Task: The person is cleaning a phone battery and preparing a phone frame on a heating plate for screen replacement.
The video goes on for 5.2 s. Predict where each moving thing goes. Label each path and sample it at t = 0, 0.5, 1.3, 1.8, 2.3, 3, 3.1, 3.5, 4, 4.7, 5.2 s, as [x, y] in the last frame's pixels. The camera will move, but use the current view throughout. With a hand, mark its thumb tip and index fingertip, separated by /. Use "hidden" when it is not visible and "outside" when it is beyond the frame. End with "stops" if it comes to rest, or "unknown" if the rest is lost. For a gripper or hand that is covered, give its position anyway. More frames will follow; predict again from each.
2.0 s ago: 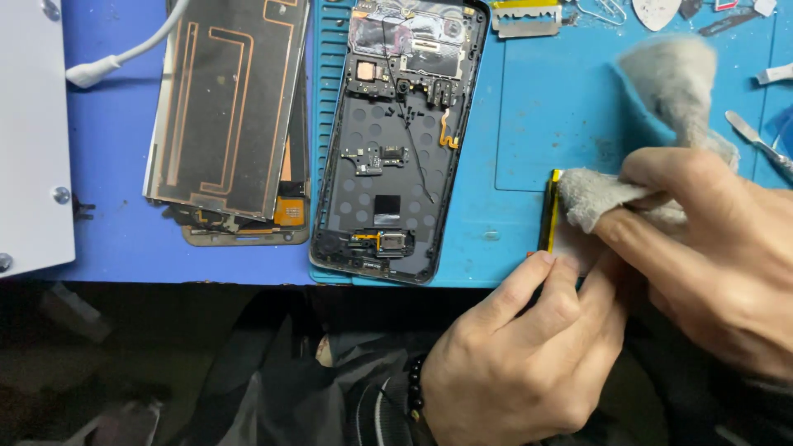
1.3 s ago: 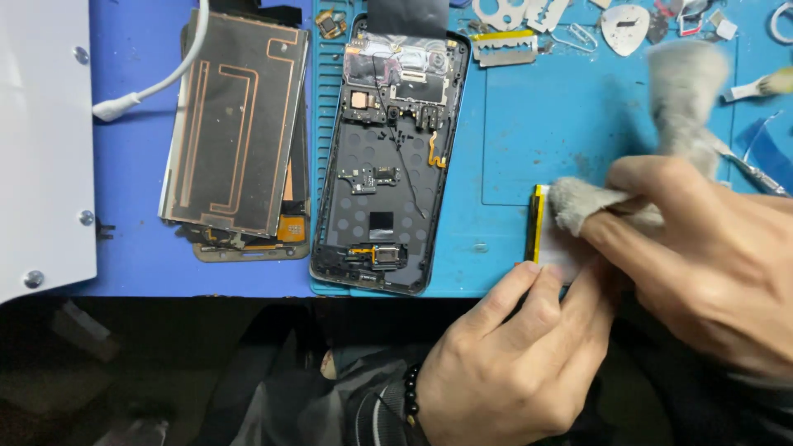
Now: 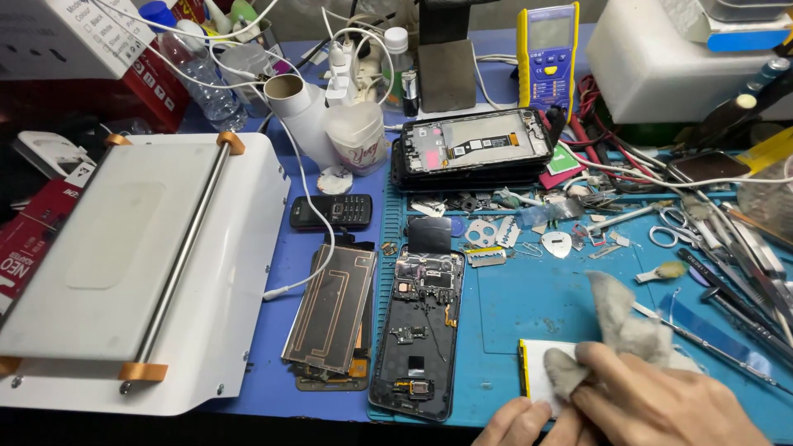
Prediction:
grey cleaning cloth: [613, 337] [618, 335] [616, 334] [596, 330] [664, 336] [655, 334] [589, 332] [603, 333] [671, 332] [705, 366] [622, 349]
left hand: [578, 414]/[589, 410] [581, 418]/[598, 411] [582, 420]/[596, 409] [575, 413]/[588, 408] [576, 418]/[595, 413] [575, 419]/[593, 416] [581, 428]/[592, 425] outside/[591, 422] outside/[595, 411] outside/[587, 415] outside/[588, 417]
right hand: [596, 397]/[581, 378] [606, 396]/[585, 372] [600, 390]/[576, 369] [606, 390]/[576, 358] [651, 397]/[623, 369] [633, 397]/[600, 365] [593, 399]/[566, 368] [617, 408]/[585, 371] [664, 401]/[613, 358] outside/[660, 412] [611, 402]/[589, 379]

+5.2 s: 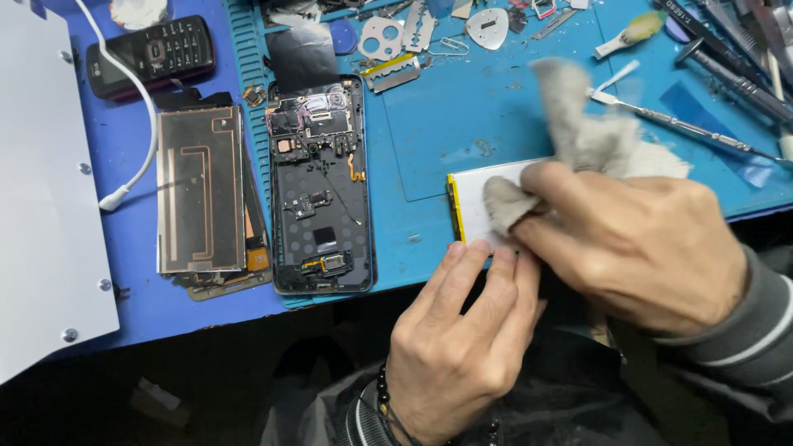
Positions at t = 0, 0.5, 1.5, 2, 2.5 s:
grey cleaning cloth: [582, 149] [615, 128] [574, 150] [561, 167] [688, 166]
left hand: [535, 292]/[531, 253] [526, 295]/[526, 253] [521, 290]/[524, 268] [520, 296]/[519, 298] [532, 296]/[507, 322]
right hand: [563, 221]/[537, 199] [620, 214]/[575, 180] [565, 227]/[538, 192] [549, 234]/[533, 218] [647, 250]/[617, 220]

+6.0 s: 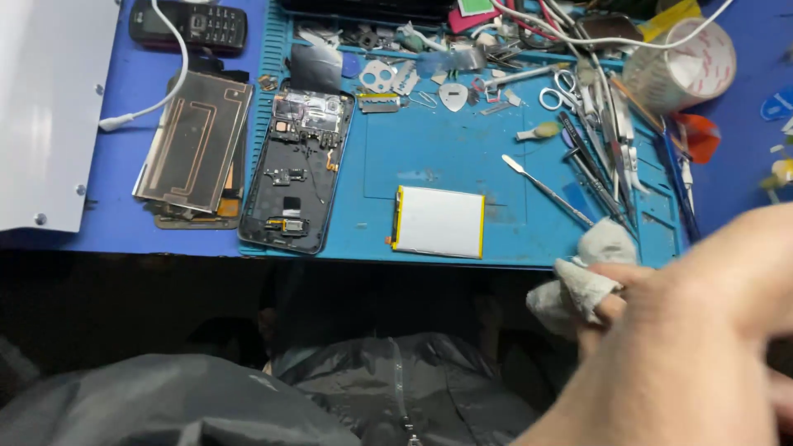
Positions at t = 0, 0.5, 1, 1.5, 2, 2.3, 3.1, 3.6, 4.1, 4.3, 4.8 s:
grey cleaning cloth: [582, 279] [591, 304] [513, 360] [503, 373] [542, 364] [572, 359] [701, 159] stops
silver phone battery with yellow edges: [439, 223] [439, 223] [439, 223] [439, 223] [439, 223] [439, 223] [439, 223] [450, 251] [455, 248] [452, 271] [431, 303]
right hand: [578, 325]/[579, 289] [615, 330]/[608, 298] [520, 413]/[509, 387] [539, 364]/[532, 350] [557, 337]/[530, 324] [572, 349]/[569, 349] [577, 261]/[581, 220] [458, 286]/[449, 212] [475, 268]/[481, 259] [468, 294]/[472, 299] [456, 297]/[476, 273]

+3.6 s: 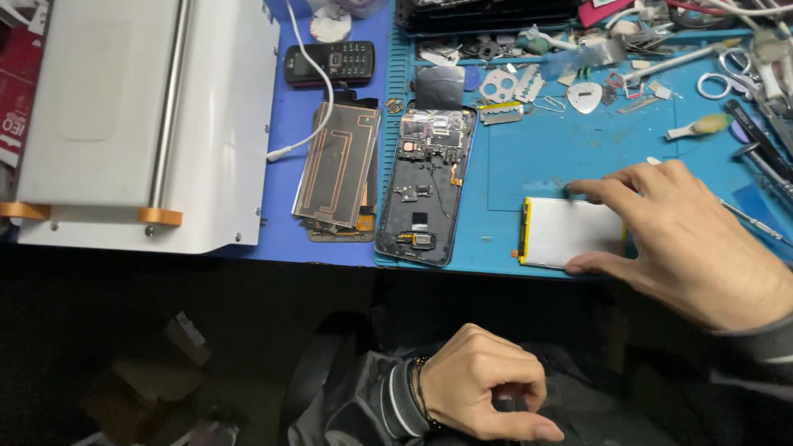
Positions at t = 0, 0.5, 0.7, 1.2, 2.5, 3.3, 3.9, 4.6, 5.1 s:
silver phone battery with yellow edges: [574, 234] [587, 232] [583, 255] [558, 285] [411, 196] [419, 190] stops
left hand: [555, 432]/[517, 409] [515, 362]/[503, 356] [506, 341]/[511, 303] [531, 327]/[530, 317] [459, 333]/[470, 318] [469, 320]/[481, 311] [509, 128]/[503, 70] outside outside
right hand: [580, 271]/[573, 194] [607, 253]/[618, 243] [598, 279]/[606, 285] [583, 281]/[608, 259] [436, 240]/[413, 158] [515, 205]/[552, 225] [636, 216]/[672, 255] [613, 223]/[653, 259] [613, 221]/[651, 255]

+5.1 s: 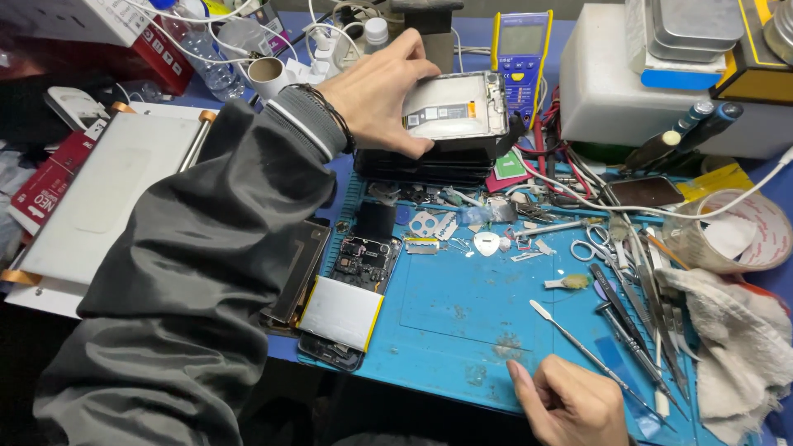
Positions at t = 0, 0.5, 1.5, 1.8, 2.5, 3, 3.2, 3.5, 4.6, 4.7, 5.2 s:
phone screen frame with flex cable: [444, 108] [501, 343] [536, 280] [536, 285] [519, 295] [511, 311] [520, 330] [523, 335] [527, 330] stops
left hand: [422, 145]/[430, 76] [435, 354]/[490, 285] [478, 399]/[458, 314] [509, 383]/[506, 325] [485, 295]/[492, 257] [482, 285]/[489, 271] [493, 295]/[503, 280] [503, 295]/[505, 287] [508, 305]/[505, 301] [509, 310]/[505, 306] [514, 329]/[504, 321]
right hand: [515, 371]/[544, 409] [627, 335]/[573, 306] [579, 318]/[570, 288] [579, 322]/[571, 293] [562, 338]/[561, 303] [556, 343]/[552, 304] [540, 349]/[540, 308] [533, 354]/[543, 307] [542, 347]/[551, 306] [542, 347]/[553, 305] [544, 346]/[559, 306]

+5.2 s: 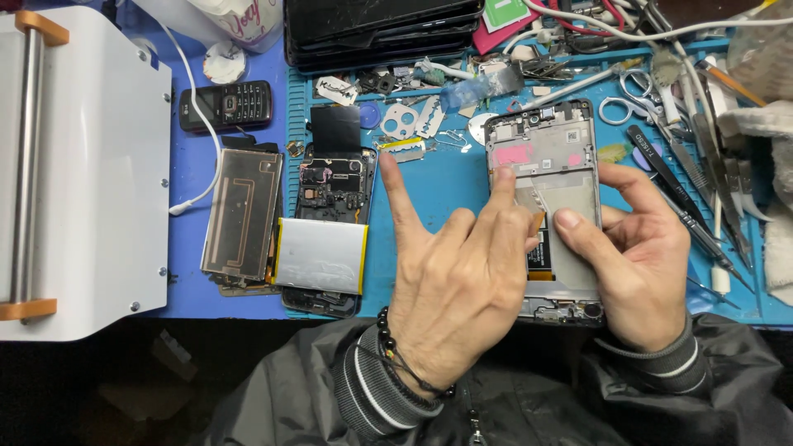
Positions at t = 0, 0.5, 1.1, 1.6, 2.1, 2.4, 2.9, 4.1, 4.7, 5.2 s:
phone screen frame with flex cable: [545, 211] [554, 198] [522, 222] [503, 222] [510, 226] [506, 228] [499, 230] [498, 230] stops
left hand: [532, 223]/[517, 216] [537, 251]/[489, 180] [452, 185]/[543, 179] [453, 179]/[544, 173] [457, 181]/[547, 176] [452, 177]/[545, 178] [440, 178]/[536, 178] [437, 183]/[538, 181] [437, 180]/[538, 180] [433, 178]/[535, 180]
right hand: [568, 228]/[584, 174] [574, 220]/[596, 153] [541, 243]/[586, 151] [509, 244]/[529, 221] [519, 229]/[513, 226] [520, 244]/[510, 235] [524, 271]/[516, 268] [545, 340]/[540, 326] [547, 368]/[551, 336] [549, 365]/[562, 353]

